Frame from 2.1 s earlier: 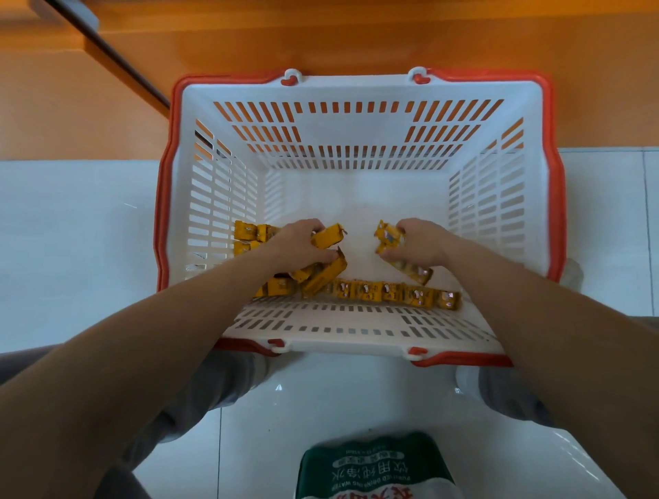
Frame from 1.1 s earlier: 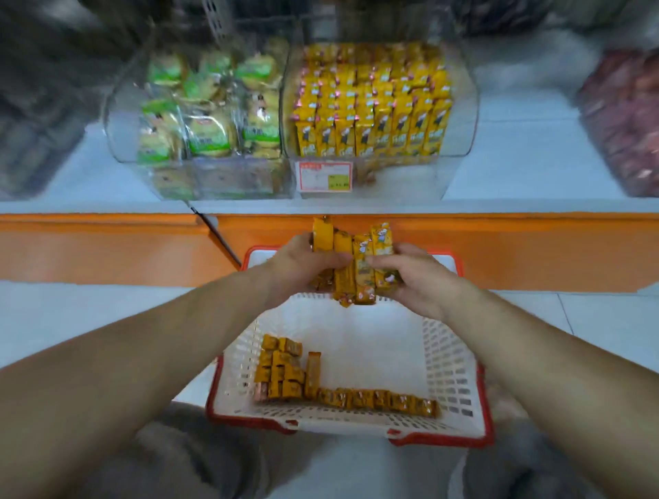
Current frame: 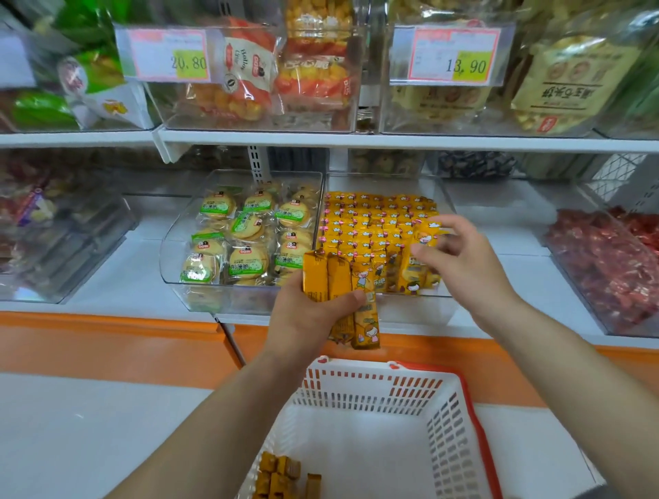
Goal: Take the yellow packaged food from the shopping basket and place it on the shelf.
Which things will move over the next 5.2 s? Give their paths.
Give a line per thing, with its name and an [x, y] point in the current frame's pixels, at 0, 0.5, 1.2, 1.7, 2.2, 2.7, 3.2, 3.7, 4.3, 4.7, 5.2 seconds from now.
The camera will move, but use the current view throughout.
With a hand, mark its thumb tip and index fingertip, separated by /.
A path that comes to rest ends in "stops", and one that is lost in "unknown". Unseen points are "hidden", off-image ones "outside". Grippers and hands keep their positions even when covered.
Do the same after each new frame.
yellow snack packet: [418, 257] [397, 272] hidden hidden hidden hidden hidden hidden hidden hidden hidden
yellow snack packet: [366, 307] [347, 295] [359, 300] [388, 292] [419, 268] [416, 267] hidden hidden hidden hidden hidden
yellow snack packet: [341, 296] [326, 287] [334, 292] [345, 297] [350, 302] [349, 301] [391, 307] [397, 291] [428, 286] [450, 260] [437, 273]
yellow snack packet: [315, 282] [304, 274] [311, 278] [322, 282] [329, 285] [327, 285] [368, 301] [360, 296] [338, 284] [355, 303] [355, 303]
left hand: [363, 291]/[341, 274] [347, 281]/[326, 266] [360, 285]/[336, 271] [368, 291]/[351, 275] [368, 295]/[351, 282] [364, 295]/[350, 283] [392, 311]/[389, 289] [385, 298]/[380, 287] [362, 281]/[358, 275] [366, 304]/[369, 294] [370, 313]/[364, 292]
right hand: [410, 243]/[424, 220] [390, 272]/[391, 248] [382, 264]/[379, 251] [392, 283]/[395, 251] [422, 264]/[414, 240] [410, 266]/[411, 237] [376, 287]/[373, 261] [404, 271]/[396, 248] [416, 290]/[399, 248] [446, 257]/[453, 237] [442, 265]/[436, 242]

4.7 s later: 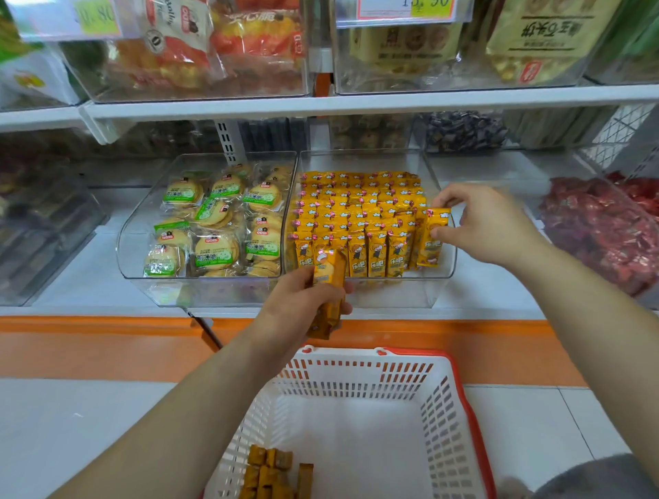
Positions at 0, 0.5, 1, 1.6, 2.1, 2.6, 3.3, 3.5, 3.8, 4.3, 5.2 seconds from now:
yellow snack packet: [431, 238] [421, 253] hidden hidden [426, 256] [426, 256] hidden hidden hidden hidden hidden
yellow snack packet: [327, 290] [328, 290] [364, 292] [387, 282] [443, 212] [416, 233] [410, 240] hidden hidden hidden hidden
left hand: [339, 290]/[343, 279] [343, 300]/[339, 277] [381, 307]/[371, 267] [392, 282]/[381, 259] [403, 253]/[396, 221] [391, 248]/[387, 225] [392, 241]/[379, 217] [351, 320]/[350, 310] [312, 432]/[306, 419] [310, 491]/[321, 464] [329, 497]/[323, 488]
right hand: [428, 234]/[433, 212] [426, 244]/[418, 220] [366, 266]/[357, 251] [392, 260]/[385, 243] [446, 211]/[460, 195] [418, 225]/[409, 208] [396, 240]/[401, 222] [369, 315]/[370, 304] [351, 458]/[356, 445] outside outside

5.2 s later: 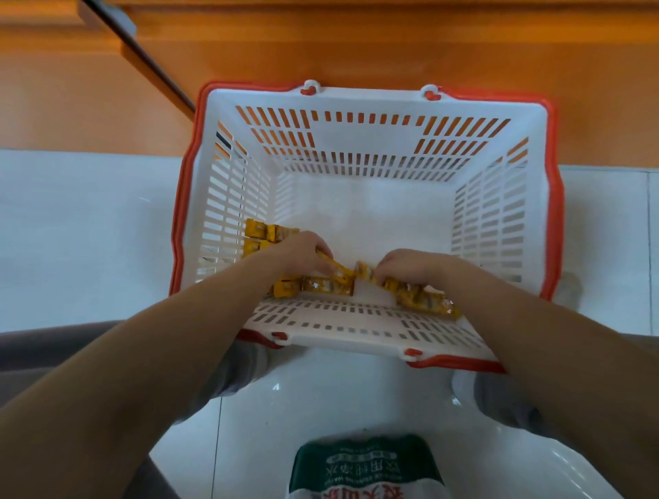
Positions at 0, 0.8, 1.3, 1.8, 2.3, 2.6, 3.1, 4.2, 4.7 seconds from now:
yellow snack packet: [379, 278] [381, 235] [434, 33] hidden hidden hidden outside hidden hidden
yellow snack packet: hidden [402, 263] [429, 149] outside outside outside outside hidden outside
yellow snack packet: [334, 268] [351, 264] [355, 85] hidden hidden hidden hidden hidden outside
yellow snack packet: hidden [323, 275] [317, 135] outside outside outside outside hidden hidden
left hand: [339, 268]/[332, 261] [349, 275]/[340, 255] [381, 79]/[367, 51] unknown
right hand: [372, 279]/[381, 283] [382, 238]/[381, 244] [435, 64]/[410, 81] unknown

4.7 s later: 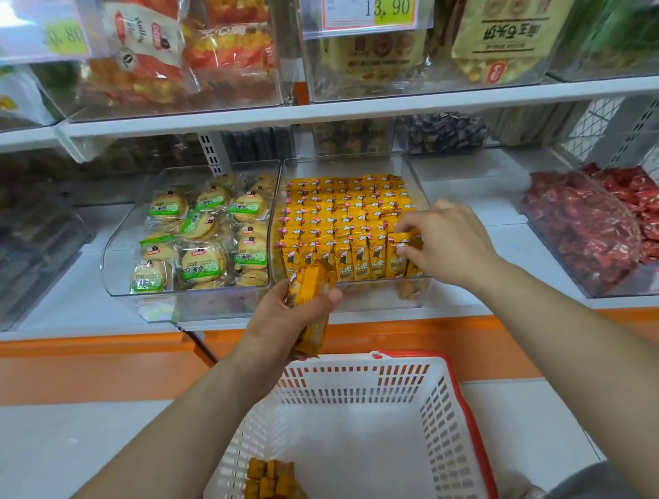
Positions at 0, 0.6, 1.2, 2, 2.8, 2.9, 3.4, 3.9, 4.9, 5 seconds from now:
yellow snack packet: [314, 306] [323, 296] [355, 287] [367, 291] [377, 258] [369, 257] [379, 258] hidden hidden hidden
yellow snack packet: [298, 298] [302, 297] [320, 308] [297, 285] [293, 287] [295, 288] [311, 280] [353, 273] [374, 261] [371, 263]
left hand: [341, 291]/[324, 274] [346, 308]/[330, 276] [357, 298]/[337, 282] [329, 274]/[323, 267] [301, 267]/[300, 260] [302, 270]/[302, 262] [319, 291]/[304, 259] [353, 291]/[341, 264] [318, 294]/[323, 274] [316, 293]/[324, 275]
right hand: [393, 246]/[394, 226] [362, 245]/[351, 233] [365, 268]/[351, 245] [345, 279]/[343, 266] [365, 259]/[366, 236] [365, 253]/[369, 233] [369, 240]/[370, 227] [352, 247]/[355, 241] [363, 263]/[360, 245] [362, 262]/[361, 245]

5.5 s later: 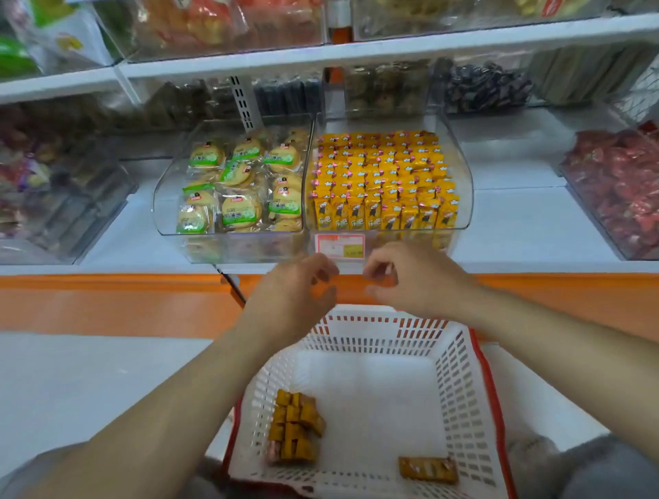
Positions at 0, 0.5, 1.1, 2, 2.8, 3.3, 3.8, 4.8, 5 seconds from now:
yellow snack packet: hidden [311, 416] [344, 422] [349, 442] [371, 392] [388, 320] [400, 279] [401, 200] [377, 193]
yellow snack packet: hidden hidden hidden hidden [349, 387] [352, 304] [354, 264] [311, 231] [305, 228]
yellow snack packet: hidden hidden hidden [327, 444] [329, 384] [325, 303] [323, 256] [285, 229] [280, 227]
yellow snack packet: hidden hidden hidden [324, 426] [323, 365] [299, 283] [295, 239] [258, 217] [252, 215]
left hand: [334, 286]/[335, 271] [295, 400]/[304, 382] [307, 417]/[302, 399] [322, 438]/[320, 414] [337, 369]/[322, 369] [332, 278]/[334, 284] [352, 256]/[340, 241] [308, 221]/[293, 212] [302, 216]/[286, 210]
right hand: [364, 289]/[365, 282] [318, 424]/[320, 406] [337, 412]/[344, 415] [335, 455]/[340, 447] [347, 393]/[354, 385] [358, 317]/[356, 299] [372, 270]/[360, 253] [400, 203]/[416, 171] [373, 189]/[376, 167]

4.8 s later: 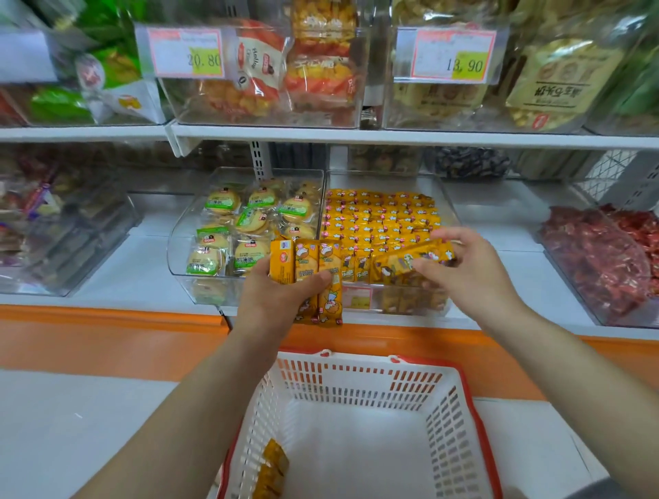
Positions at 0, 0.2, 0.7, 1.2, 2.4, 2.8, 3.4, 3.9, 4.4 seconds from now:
yellow snack packet: [414, 260] [388, 250] [382, 262] hidden hidden hidden hidden hidden hidden
yellow snack packet: [331, 283] [324, 279] [329, 282] [386, 301] [364, 256] [365, 264] hidden hidden hidden
yellow snack packet: [307, 279] [301, 277] [306, 278] [358, 293] [303, 281] [308, 282] [390, 311] [372, 302] [350, 234]
yellow snack packet: [282, 266] [276, 264] [282, 265] [335, 278] [277, 265] [284, 268] [362, 294] [336, 284] [289, 267]
left hand: [330, 273]/[314, 263] [324, 269]/[307, 260] [329, 270]/[310, 261] [384, 290]/[362, 271] [312, 272]/[309, 267] [317, 272]/[309, 264] [390, 319]/[382, 286] [358, 292]/[355, 277] [307, 272]/[304, 270]
right hand: [412, 262]/[428, 236] [384, 245]/[387, 226] [373, 271]/[376, 249] [386, 272]/[375, 255] [357, 259]/[362, 231] [365, 266]/[368, 247] [382, 283]/[377, 262] [361, 317]/[369, 266] [342, 238]/[356, 212]

